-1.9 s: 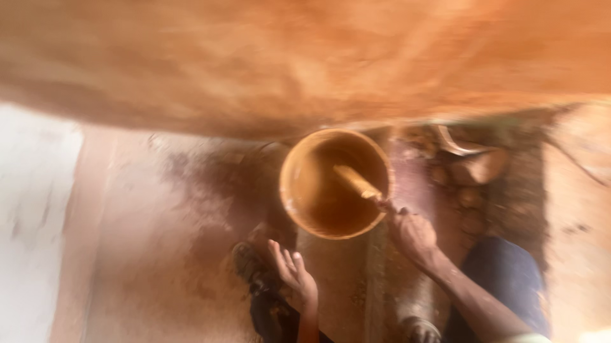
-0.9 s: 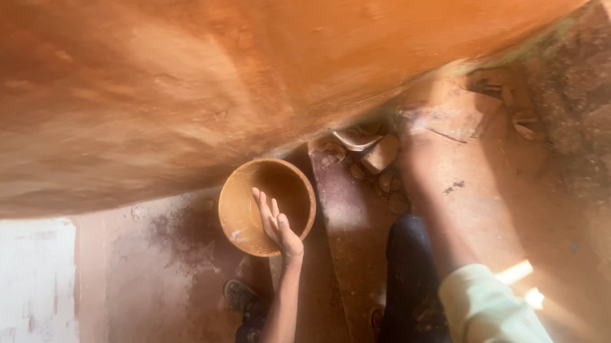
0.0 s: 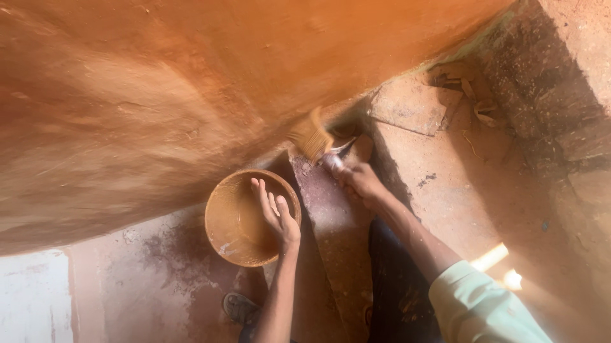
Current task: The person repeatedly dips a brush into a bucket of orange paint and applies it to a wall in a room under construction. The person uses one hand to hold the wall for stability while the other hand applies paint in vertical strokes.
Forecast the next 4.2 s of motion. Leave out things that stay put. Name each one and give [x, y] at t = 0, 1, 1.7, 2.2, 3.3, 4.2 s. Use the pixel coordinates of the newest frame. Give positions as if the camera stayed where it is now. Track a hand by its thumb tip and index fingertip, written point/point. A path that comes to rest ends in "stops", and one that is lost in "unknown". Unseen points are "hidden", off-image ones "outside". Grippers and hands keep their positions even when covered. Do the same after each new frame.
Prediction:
wide paintbrush: [321, 150] [517, 52] [397, 140] [282, 207] [280, 204] hidden
left hand: [279, 198]/[261, 182] [332, 189]/[313, 168] [305, 237]/[282, 219] [263, 288]/[243, 283] [93, 256]/[66, 226] [3, 52]/outside
right hand: [342, 167]/[335, 167] [500, 99]/[505, 77] [418, 172]/[412, 151] [289, 210]/[289, 208] [281, 249]/[287, 234] unknown

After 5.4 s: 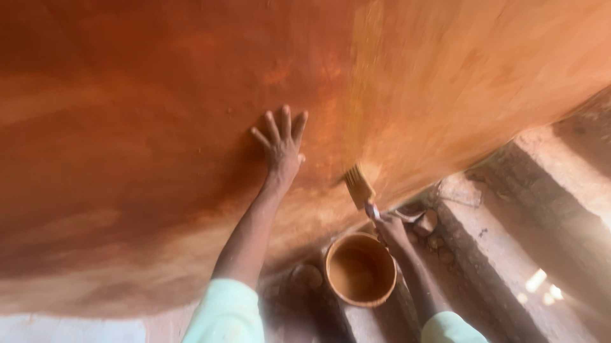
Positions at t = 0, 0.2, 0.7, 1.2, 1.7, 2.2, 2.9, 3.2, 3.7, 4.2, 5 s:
wide paintbrush: [366, 198] [371, 201] [387, 153] [454, 80] [387, 216] [416, 120] [471, 41] [382, 205] [411, 75] [353, 177] [355, 195]
right hand: [369, 206]/[367, 219] [377, 212]/[376, 215] [401, 174]/[393, 175] [454, 134]/[449, 121] [398, 216]/[400, 222] [434, 147]/[430, 135] [473, 102]/[473, 73] [389, 217]/[391, 215] [427, 137]/[427, 113] [373, 203]/[366, 191] [371, 214]/[366, 206]

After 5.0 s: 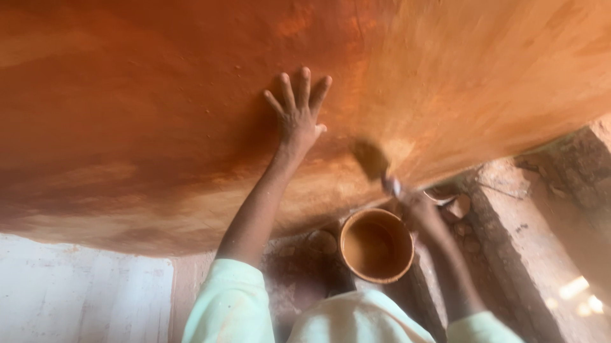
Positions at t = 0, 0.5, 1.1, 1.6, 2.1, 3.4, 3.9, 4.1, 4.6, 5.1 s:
wide paintbrush: [382, 173] [396, 143] [425, 266] [386, 244] [399, 240] [430, 224] [415, 195] [463, 179] [440, 175] [421, 181]
left hand: [326, 130]/[325, 81] [332, 134]/[330, 84] [368, 232]/[349, 200] [356, 293]/[337, 280] [356, 280]/[339, 265] [352, 217]/[343, 185] [349, 161]/[366, 133] [346, 162]/[363, 136] [352, 153]/[370, 127] [358, 164]/[373, 135]
right hand: [396, 197]/[392, 187] [411, 175]/[409, 156] [433, 292]/[433, 280] [392, 260]/[388, 252] [404, 263]/[402, 245] [420, 251]/[427, 244] [432, 229]/[434, 212] [466, 205]/[467, 194] [442, 205]/[446, 194] [430, 216]/[432, 203]

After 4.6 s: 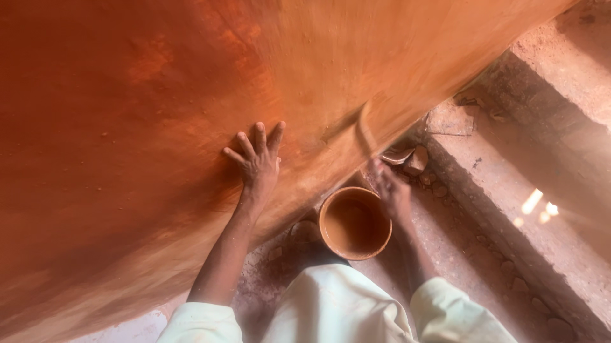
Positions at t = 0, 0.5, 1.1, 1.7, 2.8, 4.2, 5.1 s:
wide paintbrush: [369, 148] [354, 161] [358, 169] [407, 145] [370, 149] [440, 89] [402, 97]
left hand: [281, 157]/[279, 129] [286, 168]/[282, 138] [289, 278]/[273, 248] [258, 160]/[245, 148] [259, 163]/[249, 144] stops
right hand: [381, 177]/[383, 164] [373, 192]/[371, 178] [382, 201]/[380, 189] [417, 181]/[417, 169] [379, 181]/[380, 172] [445, 128]/[448, 112] [412, 128]/[409, 111]

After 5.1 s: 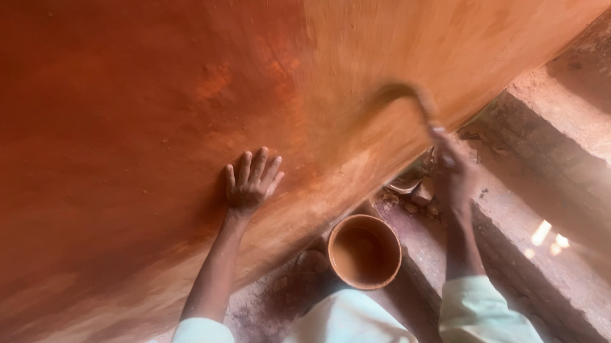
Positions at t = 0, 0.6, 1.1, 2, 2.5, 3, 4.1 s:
wide paintbrush: [430, 116] [351, 189] [439, 127] [408, 143] [360, 190] [403, 110] [347, 145]
left hand: [281, 171]/[278, 154] [280, 170]/[275, 154] [279, 171]/[275, 154] [278, 166]/[274, 149] [279, 168]/[275, 152] [278, 171]/[274, 155] [271, 157]/[260, 131]
right hand: [439, 146]/[436, 130] [372, 224]/[368, 207] [436, 171]/[430, 166] [415, 180]/[415, 165] [377, 222]/[375, 207] [413, 177]/[417, 147] [375, 192]/[362, 171]

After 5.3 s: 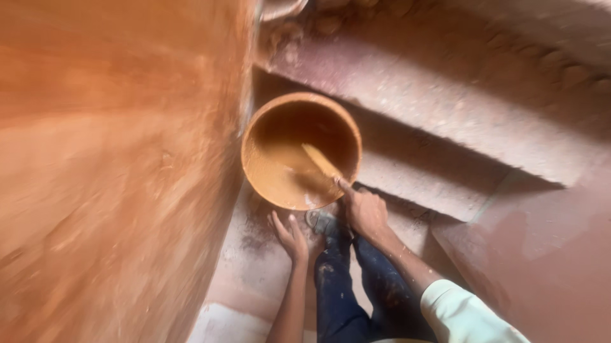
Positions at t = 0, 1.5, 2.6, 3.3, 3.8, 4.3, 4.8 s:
wide paintbrush: [329, 170] [362, 140] outside [262, 194] hidden [252, 179] hidden
left hand: [291, 216]/[272, 211] [275, 245]/[251, 234] unknown
right hand: [348, 196]/[338, 177] [375, 164]/[377, 154] outside [277, 211]/[296, 192] unknown

